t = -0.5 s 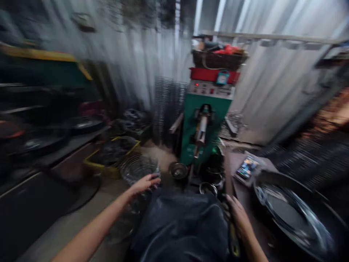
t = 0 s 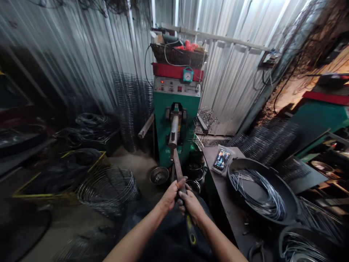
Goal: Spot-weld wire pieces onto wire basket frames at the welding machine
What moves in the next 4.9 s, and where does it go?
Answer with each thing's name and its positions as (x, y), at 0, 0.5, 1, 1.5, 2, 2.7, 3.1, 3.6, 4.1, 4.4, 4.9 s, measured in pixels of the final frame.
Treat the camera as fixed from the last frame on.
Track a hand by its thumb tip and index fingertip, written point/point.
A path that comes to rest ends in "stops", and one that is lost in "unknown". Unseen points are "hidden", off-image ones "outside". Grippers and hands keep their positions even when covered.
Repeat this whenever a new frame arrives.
long metal file with black and yellow handle: (183, 192) (174, 181) (174, 183) (174, 182) (174, 182) (174, 185) (174, 185) (175, 190) (175, 184) (176, 188) (174, 190)
left hand: (184, 178)/(187, 178) (180, 171)/(178, 170) (179, 175)/(179, 175) (178, 168)/(177, 168) (178, 171)/(180, 175) (181, 183)/(180, 183) (181, 182)/(179, 182) (182, 187)/(181, 184) (182, 182)/(179, 180) (184, 188)/(181, 184) (183, 193)/(181, 187)
right hand: (178, 192)/(180, 195) (169, 178)/(172, 179) (168, 183)/(171, 182) (168, 179)/(170, 182) (166, 184)/(169, 184) (168, 201)/(168, 189) (168, 198)/(169, 189) (171, 204)/(170, 194) (171, 198)/(169, 190) (172, 203)/(171, 193) (172, 208)/(170, 194)

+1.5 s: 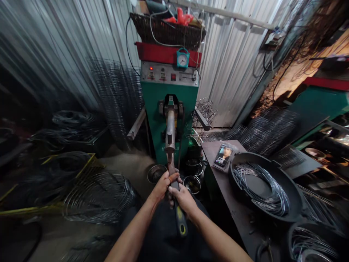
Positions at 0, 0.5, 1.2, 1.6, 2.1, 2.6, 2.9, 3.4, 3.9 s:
long metal file with black and yellow handle: (175, 191) (176, 191) (176, 195) (176, 194) (177, 200) (177, 193) (179, 198) (176, 200) (180, 183)
left hand: (178, 173)/(178, 172) (180, 178)/(182, 181) (184, 192)/(182, 190) (184, 191)/(182, 189) (185, 197)/(183, 191) (185, 190)/(181, 186) (188, 198)/(183, 192) (188, 203)/(183, 195) (188, 183)/(184, 179)
right hand: (169, 189)/(170, 191) (167, 196)/(170, 194) (171, 216)/(170, 200) (171, 212)/(170, 199) (174, 218)/(172, 205) (173, 211)/(171, 201) (175, 217)/(173, 204) (175, 223)/(172, 204) (175, 194)/(177, 192)

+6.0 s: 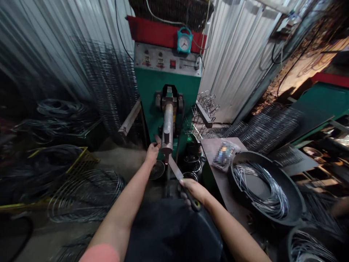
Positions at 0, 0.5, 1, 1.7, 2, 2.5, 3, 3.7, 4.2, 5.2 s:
long metal file with black and yellow handle: (179, 175) (174, 187) (175, 190) (172, 173) (196, 177) (178, 190) (179, 179) (171, 170) (166, 177) (173, 174)
right hand: (181, 189)/(182, 196) (175, 215)/(177, 210) (178, 219)/(178, 213) (173, 195)/(175, 193) (200, 208)/(199, 203) (203, 224)/(197, 211) (206, 209)/(200, 196) (202, 199)/(197, 188) (193, 207)/(189, 193) (198, 203)/(196, 200)

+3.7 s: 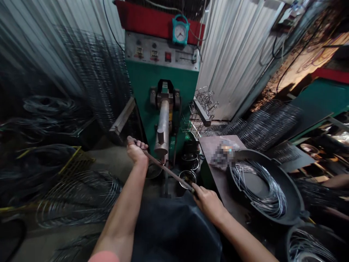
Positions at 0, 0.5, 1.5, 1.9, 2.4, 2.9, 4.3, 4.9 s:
long metal file with black and yellow handle: (168, 171) (163, 178) (170, 175) (165, 172) (170, 172) (181, 216) (148, 193) (146, 201)
left hand: (132, 138)/(138, 146) (119, 139)/(127, 148) (129, 135)/(137, 140) (121, 130)/(128, 137) (127, 132)/(133, 137) (144, 163)/(153, 161) (135, 248)/(138, 207) (126, 257)/(136, 214)
right hand: (200, 201)/(195, 189) (191, 210)/(187, 195) (196, 206)/(195, 202) (194, 201)/(192, 197) (193, 199)/(191, 195) (199, 253)/(196, 231) (133, 207)/(137, 205) (132, 206)/(132, 207)

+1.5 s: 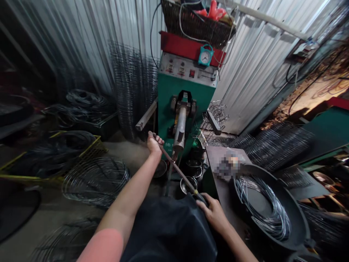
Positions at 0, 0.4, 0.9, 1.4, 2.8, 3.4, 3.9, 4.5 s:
long metal file with black and yellow handle: (179, 171) (176, 167) (179, 169) (186, 207) (161, 182) (159, 187) (171, 173) (268, 230)
left hand: (151, 131)/(155, 137) (146, 126)/(149, 133) (149, 128)/(153, 134) (164, 154)/(170, 154) (146, 225)/(149, 193) (141, 226)/(149, 197) (160, 210)/(163, 193) (137, 215)/(140, 203)
right hand: (199, 203)/(198, 201) (198, 198)/(195, 196) (197, 197)/(195, 193) (197, 246)/(195, 230) (148, 190)/(150, 190) (147, 190)/(147, 190) (161, 177)/(159, 181) outside

